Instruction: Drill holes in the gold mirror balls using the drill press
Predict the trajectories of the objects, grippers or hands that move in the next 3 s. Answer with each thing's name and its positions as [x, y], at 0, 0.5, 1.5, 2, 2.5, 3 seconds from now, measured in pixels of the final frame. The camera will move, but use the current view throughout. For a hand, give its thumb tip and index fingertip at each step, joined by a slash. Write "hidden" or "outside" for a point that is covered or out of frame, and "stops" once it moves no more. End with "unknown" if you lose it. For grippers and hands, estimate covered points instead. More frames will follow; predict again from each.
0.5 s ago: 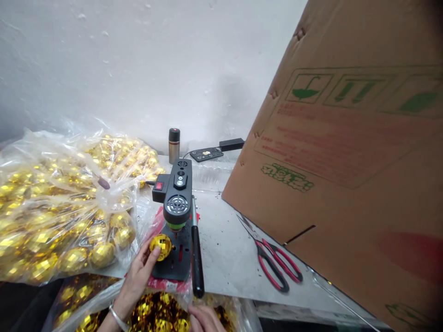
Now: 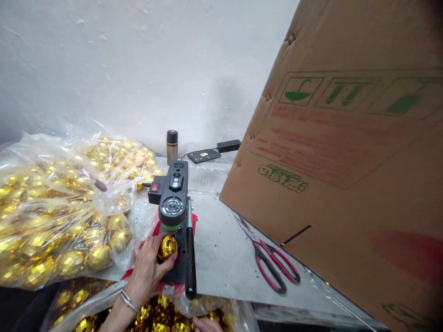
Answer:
gold mirror ball: [168, 247] [175, 246] [180, 247] [181, 248] [180, 245] [150, 270]
black drill press lever: [190, 263] [190, 263] hidden hidden [204, 253] [206, 251]
left hand: [171, 250]/[168, 237] [179, 255]/[176, 236] [182, 257]/[180, 236] [183, 256]/[181, 236] [183, 256]/[179, 235] [153, 278]/[158, 256]

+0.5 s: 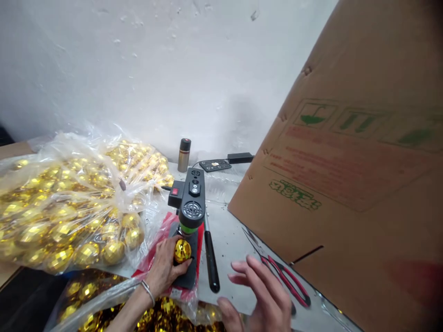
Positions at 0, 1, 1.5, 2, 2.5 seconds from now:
gold mirror ball: [182, 251] [187, 252] [188, 253] [187, 251] [160, 271]
black drill press lever: [211, 261] hidden hidden [219, 258] [220, 256]
left hand: [185, 261]/[183, 240] [189, 263]/[188, 242] [190, 262]/[189, 241] [189, 262]/[187, 240] [164, 278]/[166, 258]

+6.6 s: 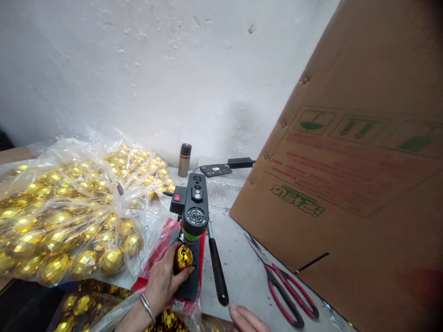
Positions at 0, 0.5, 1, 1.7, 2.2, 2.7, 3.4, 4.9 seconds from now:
black drill press lever: [218, 271] [222, 279] [220, 273] hidden hidden [227, 262] [215, 280] [218, 269]
left hand: [189, 266]/[183, 245] [190, 269]/[188, 250] [191, 273]/[188, 252] [191, 275]/[190, 252] [194, 279]/[191, 251] [192, 274]/[190, 249] [192, 272]/[190, 251] [111, 231]/[115, 204]

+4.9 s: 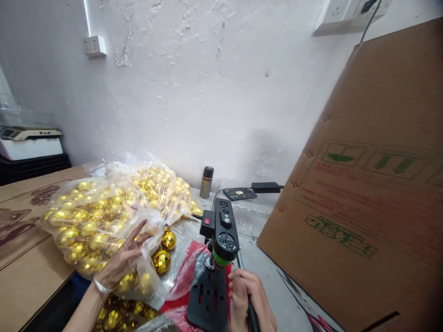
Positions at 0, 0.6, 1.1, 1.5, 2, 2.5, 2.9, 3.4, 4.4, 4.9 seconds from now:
gold mirror ball: [168, 241] [168, 241] [185, 246] [201, 281] [209, 285] [211, 285] [211, 285] [210, 284] [210, 286] [211, 292]
black drill press lever: [249, 306] [249, 308] [250, 309] [256, 295] [258, 302] [258, 307] [247, 312] [246, 308] [246, 308] hidden
left hand: [144, 245]/[146, 220] [158, 246]/[170, 234] [190, 245]/[186, 241] [201, 285]/[192, 264] [209, 305]/[209, 277] [216, 303]/[212, 277] [218, 309]/[213, 280] [218, 306]/[215, 280] [218, 308]/[215, 279] [218, 321]/[216, 285]
right hand: [238, 279]/[227, 291] [237, 281]/[228, 291] [239, 283]/[230, 294] [242, 267]/[235, 284] [241, 270]/[234, 286] [243, 276]/[234, 292] [239, 295]/[230, 311] stops

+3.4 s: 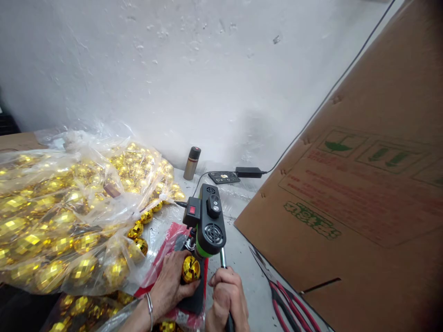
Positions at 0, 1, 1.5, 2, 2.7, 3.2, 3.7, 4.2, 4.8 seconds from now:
gold mirror ball: [140, 248] [140, 248] [140, 248] [141, 248] [165, 260] [170, 272] [172, 260] [185, 271] [191, 268]
black drill press lever: [226, 295] [226, 293] hidden hidden [234, 303] [231, 306] [239, 303] [243, 301] [232, 309]
left hand: [195, 280]/[193, 258] [194, 282]/[193, 256] [194, 291]/[194, 260] [140, 247]/[145, 242] [169, 263]/[172, 243] [172, 266]/[171, 246] [173, 261]/[170, 247] [185, 281]/[189, 258] [191, 281]/[190, 254]

